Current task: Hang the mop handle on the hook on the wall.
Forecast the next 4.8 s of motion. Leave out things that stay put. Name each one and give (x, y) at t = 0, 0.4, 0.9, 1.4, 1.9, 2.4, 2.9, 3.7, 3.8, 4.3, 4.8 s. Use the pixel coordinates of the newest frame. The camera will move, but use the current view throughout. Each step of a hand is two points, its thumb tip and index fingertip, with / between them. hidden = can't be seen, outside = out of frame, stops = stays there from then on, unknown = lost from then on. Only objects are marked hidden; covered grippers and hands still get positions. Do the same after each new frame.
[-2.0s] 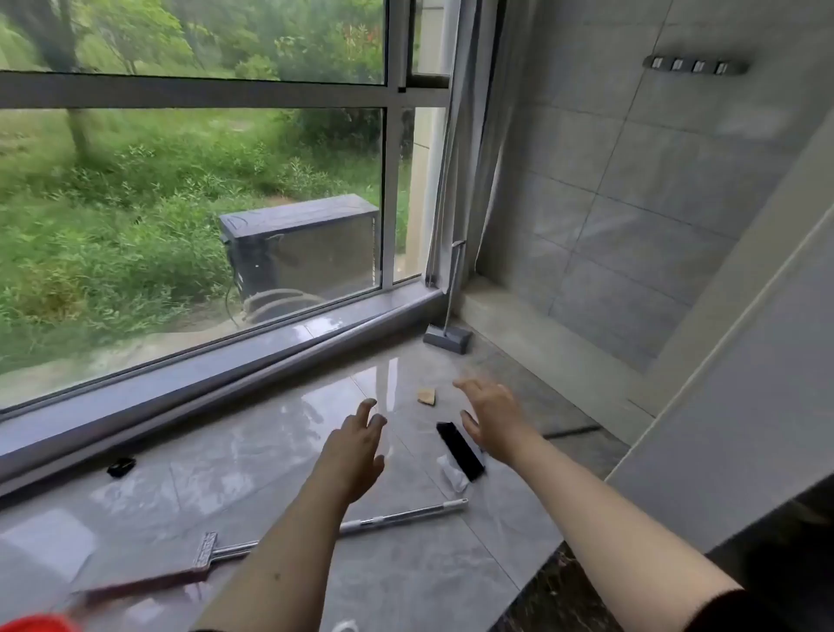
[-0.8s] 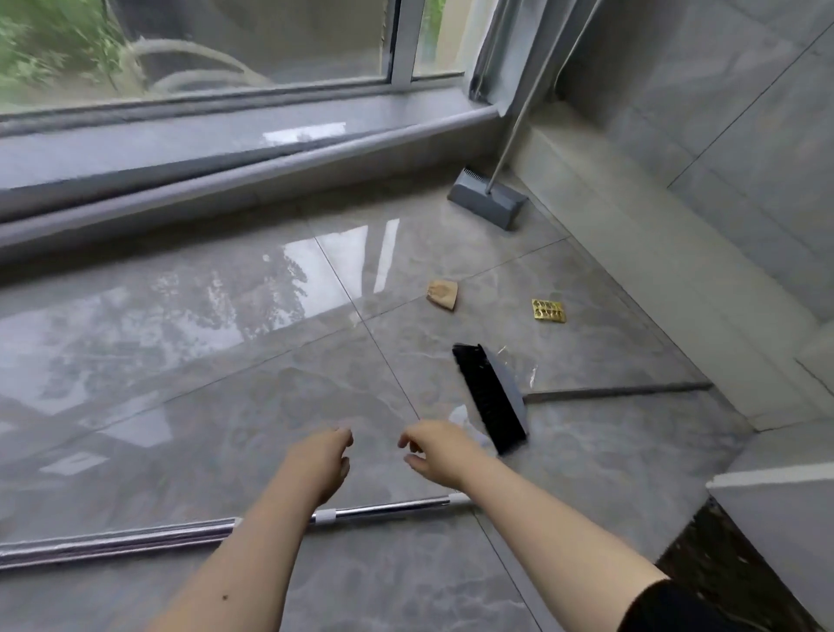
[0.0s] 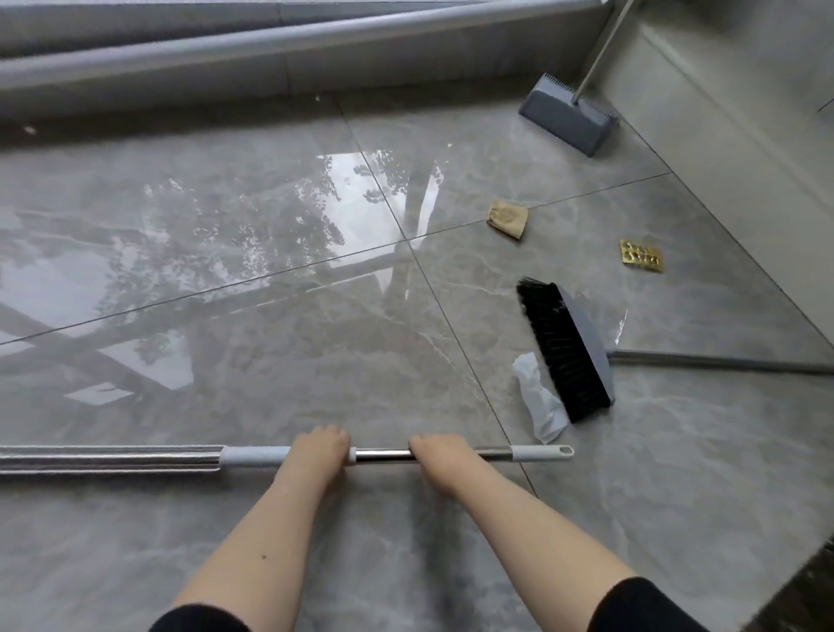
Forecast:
flat mop with steel and white handle: (195, 459) (169, 368) (7, 12) hidden hidden hidden hidden hidden hidden hidden hidden
left hand: (334, 454)/(337, 439) (345, 321)/(336, 314) unknown
right hand: (430, 455)/(421, 446) (462, 289)/(447, 284) unknown

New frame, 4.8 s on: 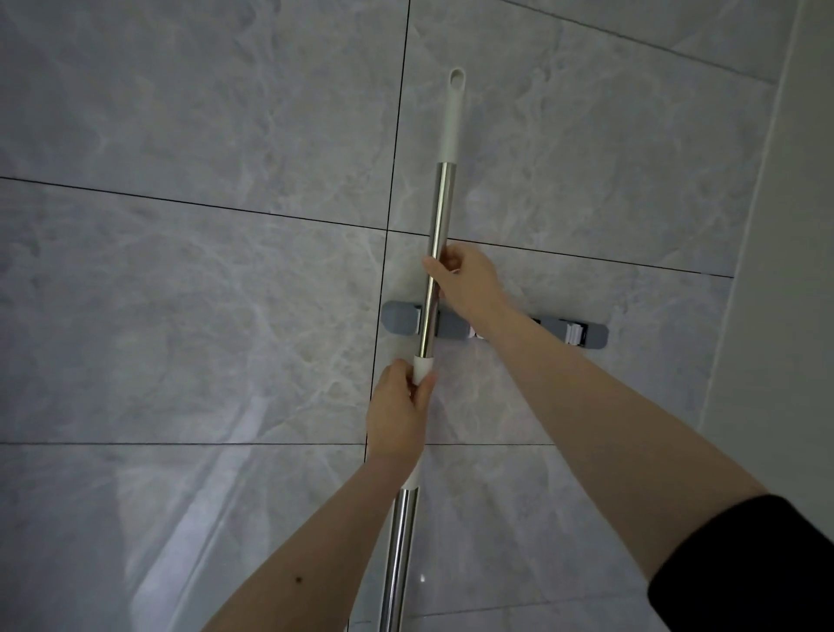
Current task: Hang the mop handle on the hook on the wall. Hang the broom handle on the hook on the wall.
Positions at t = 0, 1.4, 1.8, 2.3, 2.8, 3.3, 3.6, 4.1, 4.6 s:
flat mop with steel and white handle: (409, 485) (408, 504) (392, 466) stops
left hand: (430, 372)/(417, 389) (424, 384)/(404, 396) (435, 413)/(406, 406) (418, 604)/(409, 552) outside outside outside outside outside
right hand: (424, 255)/(429, 264) (419, 225)/(443, 206) (441, 298)/(459, 269) (487, 483)/(485, 448) outside outside outside outside outside

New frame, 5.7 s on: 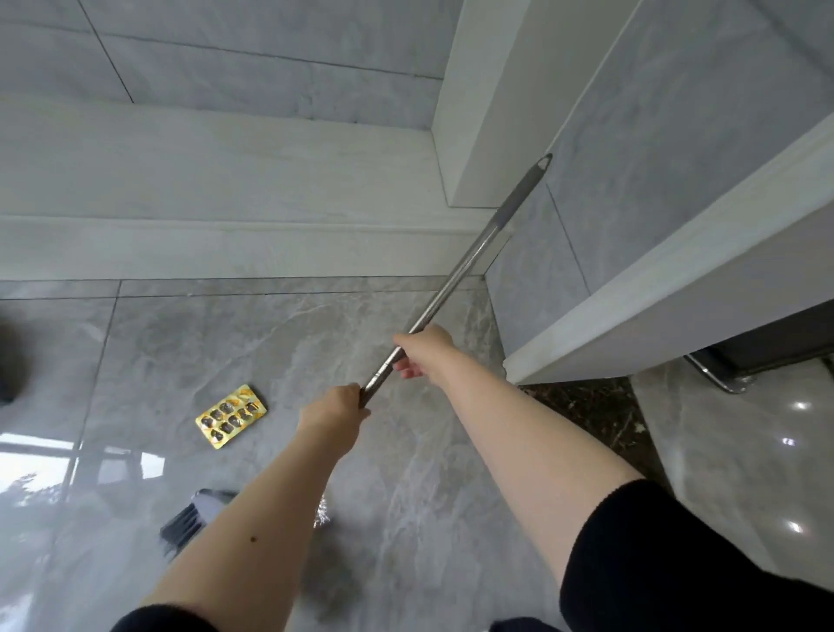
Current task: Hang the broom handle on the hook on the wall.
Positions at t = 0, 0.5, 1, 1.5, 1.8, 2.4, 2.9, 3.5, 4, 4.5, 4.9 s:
broom with black bristles: (371, 387) (285, 80) hidden hidden hidden hidden hidden hidden hidden hidden hidden
left hand: (366, 405)/(354, 401) (286, 204)/(264, 208) unknown
right hand: (395, 342)/(399, 346) outside unknown

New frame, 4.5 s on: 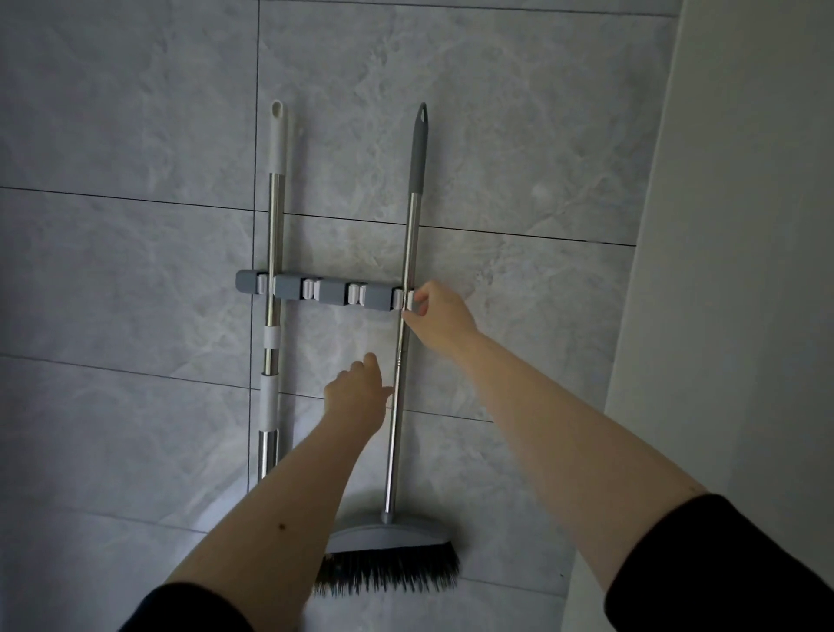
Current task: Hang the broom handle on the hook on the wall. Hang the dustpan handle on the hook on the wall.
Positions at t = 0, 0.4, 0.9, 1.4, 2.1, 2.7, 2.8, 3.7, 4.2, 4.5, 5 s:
left hand: (389, 381)/(369, 366) (356, 439)/(326, 418) (168, 613)/(127, 586) unknown
right hand: (404, 308)/(416, 302) (384, 394)/(390, 374) (244, 553)/(252, 519) outside unknown

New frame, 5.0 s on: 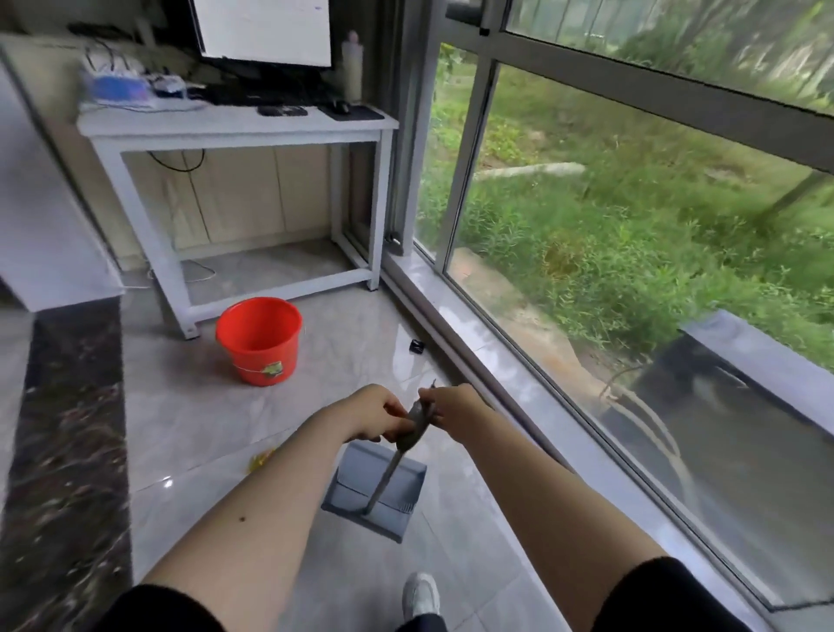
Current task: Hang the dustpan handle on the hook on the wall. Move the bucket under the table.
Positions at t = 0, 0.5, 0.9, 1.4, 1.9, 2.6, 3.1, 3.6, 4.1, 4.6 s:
gray long-handled dustpan: (378, 485) (396, 385) (392, 345) (345, 303) (321, 282) (307, 276) (302, 278) (312, 286) (320, 289) (321, 287)
left hand: (412, 425)/(410, 431) (396, 312)/(394, 315) (383, 278)/(381, 282) (333, 258)/(332, 256) (295, 255)/(298, 250) (254, 293)/(256, 294) (230, 306)/(231, 307) (225, 323)/(214, 326) (217, 329)/(209, 340) (220, 338)/(218, 350)
right hand: (416, 395)/(423, 403) (388, 299)/(395, 301) (374, 269)/(380, 266) (337, 246)/(347, 245) (315, 228)/(323, 227) (254, 229)/(255, 226) (243, 243)/(247, 238) (234, 280)/(236, 272) (233, 297)/(236, 289) (233, 296)/(234, 289)

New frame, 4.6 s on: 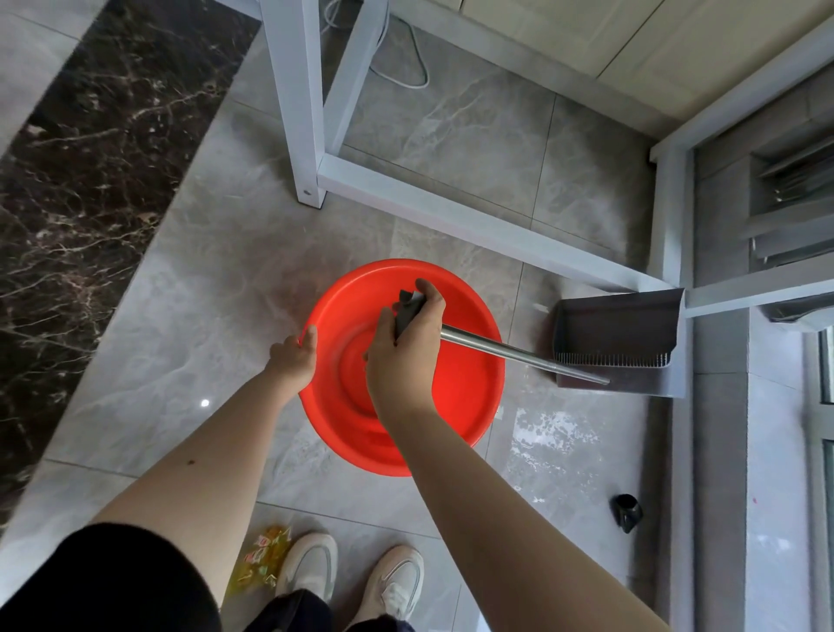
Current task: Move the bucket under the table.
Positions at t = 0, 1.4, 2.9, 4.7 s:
gray long-handled dustpan: (597, 352) (572, 462) outside outside
red plastic bucket: (401, 366) (253, 381) outside outside
left hand: (310, 331)/(299, 337) (176, 418)/(166, 434) outside outside
right hand: (387, 311)/(409, 279) (390, 287)/(377, 228) unknown

